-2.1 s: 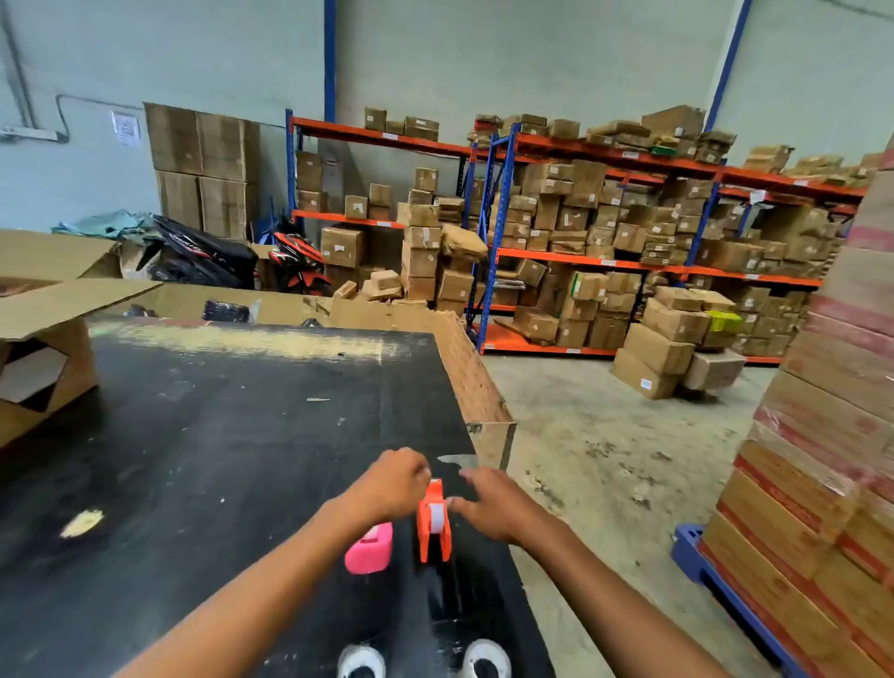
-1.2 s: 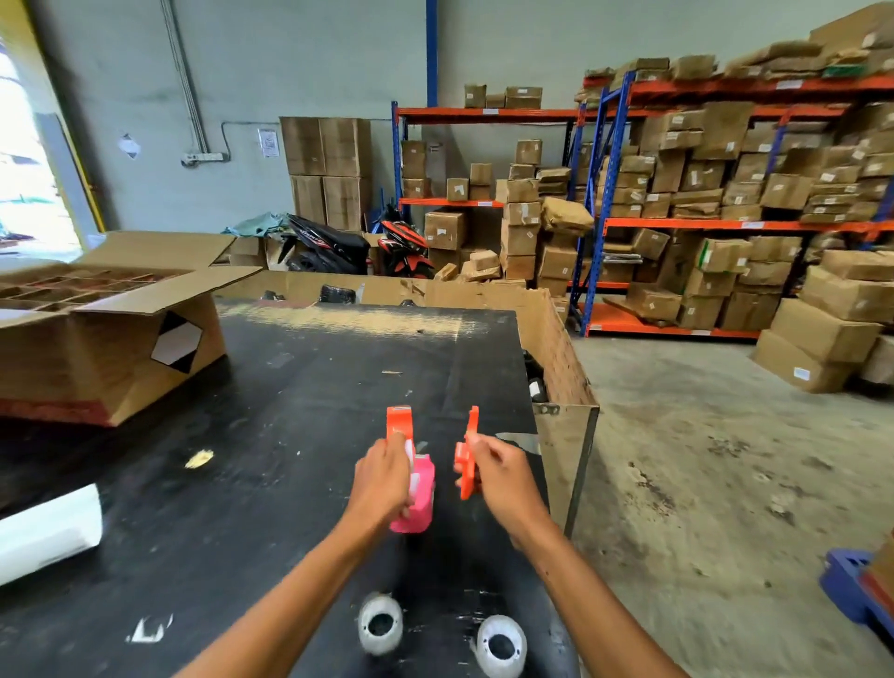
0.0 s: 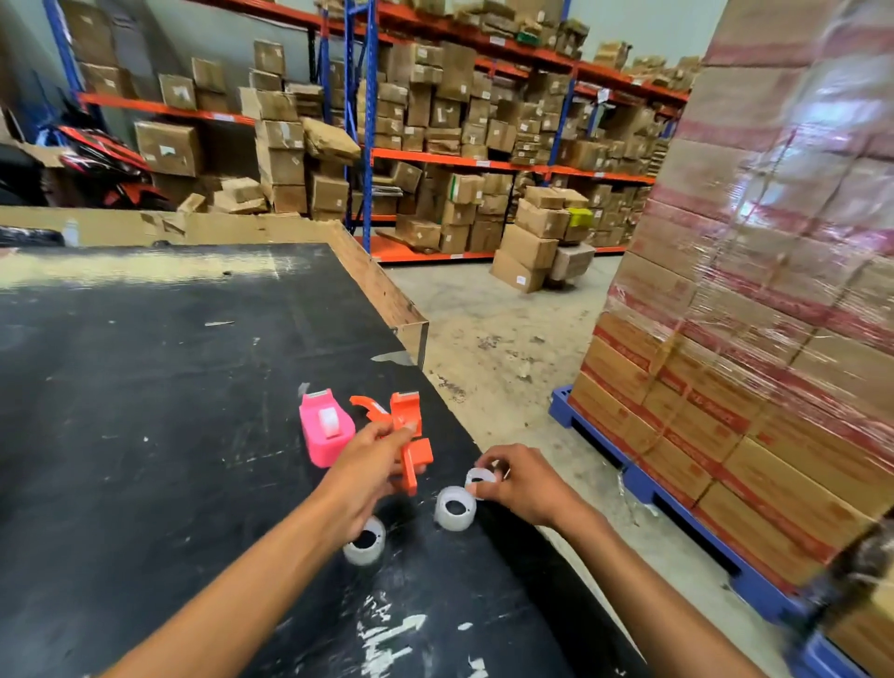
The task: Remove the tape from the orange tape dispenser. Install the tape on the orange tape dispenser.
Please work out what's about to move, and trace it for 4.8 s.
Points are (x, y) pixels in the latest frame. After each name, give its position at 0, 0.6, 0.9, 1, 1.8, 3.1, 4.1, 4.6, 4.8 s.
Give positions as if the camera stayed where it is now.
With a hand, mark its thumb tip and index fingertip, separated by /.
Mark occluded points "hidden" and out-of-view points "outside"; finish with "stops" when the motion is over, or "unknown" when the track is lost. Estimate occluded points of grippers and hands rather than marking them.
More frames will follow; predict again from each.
orange tape dispenser body: (409, 439) (373, 451) (369, 454) (368, 451) (387, 441) (281, 423) (276, 417) (272, 412) (270, 411)
orange dispenser side cover: (372, 410) (372, 410) (372, 410) (372, 410) (449, 401) (281, 409) (287, 423) (284, 422) (280, 422)
clear tape roll: (455, 507) (442, 515) (443, 522) (428, 504) (394, 445) (292, 430) (278, 428) stops
left hand: (415, 424)/(420, 430) (383, 436)/(381, 443) (381, 436)/(382, 444) (380, 430)/(381, 435) (389, 420)/(393, 430) (276, 393)/(311, 408) (265, 385)/(312, 392) (257, 374)/(293, 385) (259, 368)/(296, 382)
right hand: (469, 487)/(474, 480) (434, 507)/(438, 496) (430, 537)/(431, 504) (418, 515)/(424, 492) (418, 393)/(409, 439) (302, 423)/(293, 400) (294, 415)/(264, 434) (269, 423)/(260, 397) (267, 391)/(276, 389)

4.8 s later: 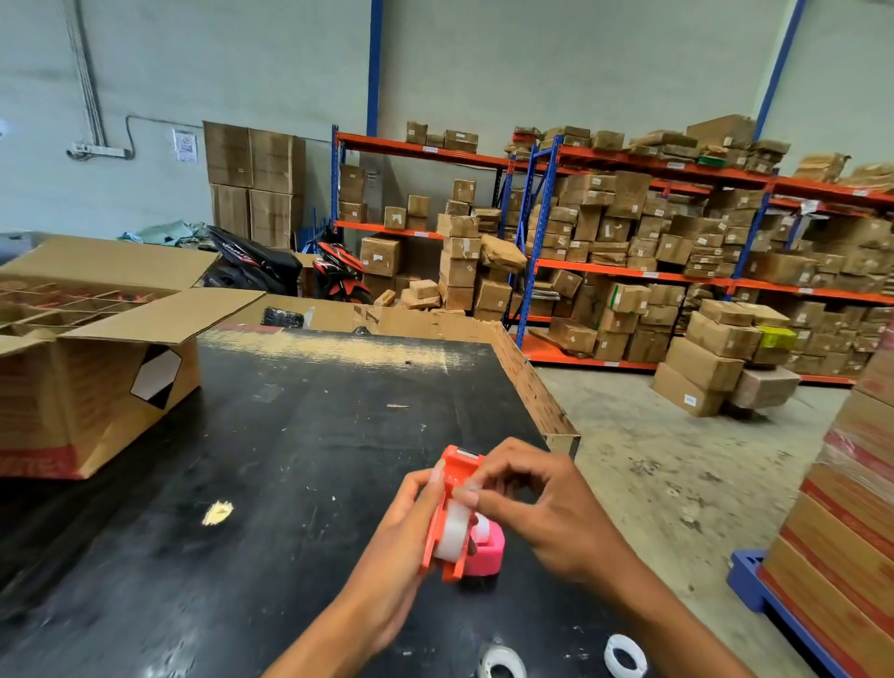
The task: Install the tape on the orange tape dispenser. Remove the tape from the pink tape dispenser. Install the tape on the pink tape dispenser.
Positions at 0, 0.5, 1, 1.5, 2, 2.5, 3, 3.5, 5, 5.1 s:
orange tape dispenser body: (451, 512) (453, 514) (486, 478) (518, 527) stops
orange dispenser side cover: (465, 528) (464, 525) (500, 477) (535, 540) stops
clear tape roll: (453, 530) (439, 545) (496, 484) (525, 523) stops
clear tape roll: (500, 665) (500, 665) (500, 665) (500, 665) (500, 665) (500, 665) (500, 665) (500, 665) (453, 539) (450, 536)
empty white tape core: (481, 527) (481, 527) (481, 527) (481, 527) (459, 530) (458, 523) (482, 508) (538, 595) (549, 671) (549, 671)
left hand: (452, 472)/(473, 488) (470, 525)/(473, 485) (485, 439)/(497, 470) (507, 563)/(467, 477) (486, 573)/(438, 461) (483, 564)/(435, 454) (462, 496)/(480, 515) (509, 601)/(526, 605) (444, 548)/(460, 537) (442, 542)/(459, 527)
right hand: (457, 496)/(463, 495) (460, 458)/(470, 467) (477, 499)/(470, 490) (518, 538)/(534, 557) (461, 513)/(480, 525) (455, 510)/(470, 513) (478, 506)/(488, 520) (532, 607)/(556, 612) (452, 558)/(454, 519) (448, 553)/(449, 512)

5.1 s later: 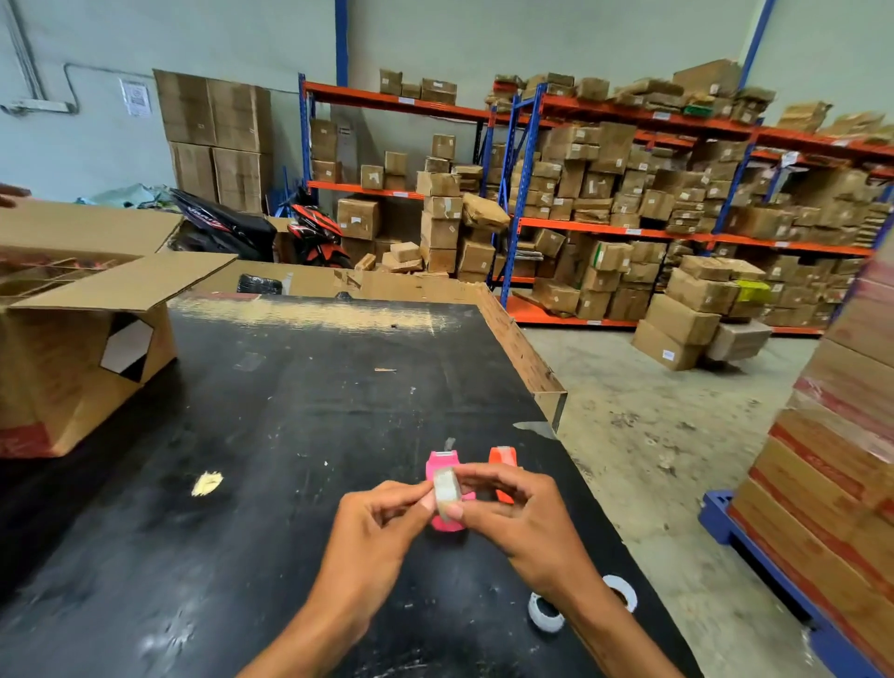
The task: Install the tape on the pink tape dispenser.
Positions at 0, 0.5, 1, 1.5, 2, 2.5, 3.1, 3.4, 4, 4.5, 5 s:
clear tape roll: (447, 495) (440, 473) (446, 470) (448, 478) (452, 484) stops
left hand: (440, 501)/(457, 486) (430, 480)/(455, 464) (439, 497)/(444, 473) (446, 493)/(446, 481) (446, 495)/(442, 476) (445, 495)/(445, 468) (458, 480)/(446, 468) (455, 479)/(442, 467) (452, 476)/(440, 465) (450, 473)/(441, 467) (483, 498)/(481, 490)
right hand: (446, 511)/(446, 471) (435, 482)/(436, 456) (449, 456)/(450, 444) (447, 470)/(453, 495) (454, 475)/(458, 455) (449, 483)/(449, 468) (453, 466)/(456, 457) (446, 449)/(446, 448) (439, 447)/(440, 450) (437, 445)/(440, 453) (531, 462)/(531, 472)

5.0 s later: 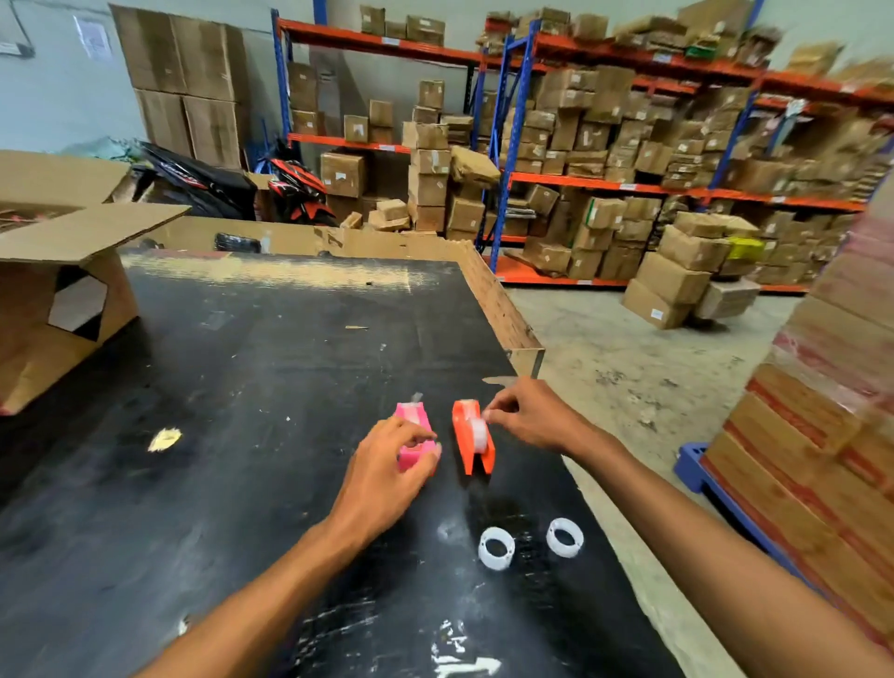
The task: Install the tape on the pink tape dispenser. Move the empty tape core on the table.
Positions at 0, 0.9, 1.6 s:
empty white tape core: (564, 537) (404, 506) (354, 456)
empty white tape core: (496, 548) (323, 500) (306, 462)
left hand: (436, 448)/(435, 441) (326, 501)/(318, 508) (316, 458)/(310, 454)
right hand: (488, 413)/(489, 423) (397, 519)/(418, 515) (350, 452)/(365, 446)

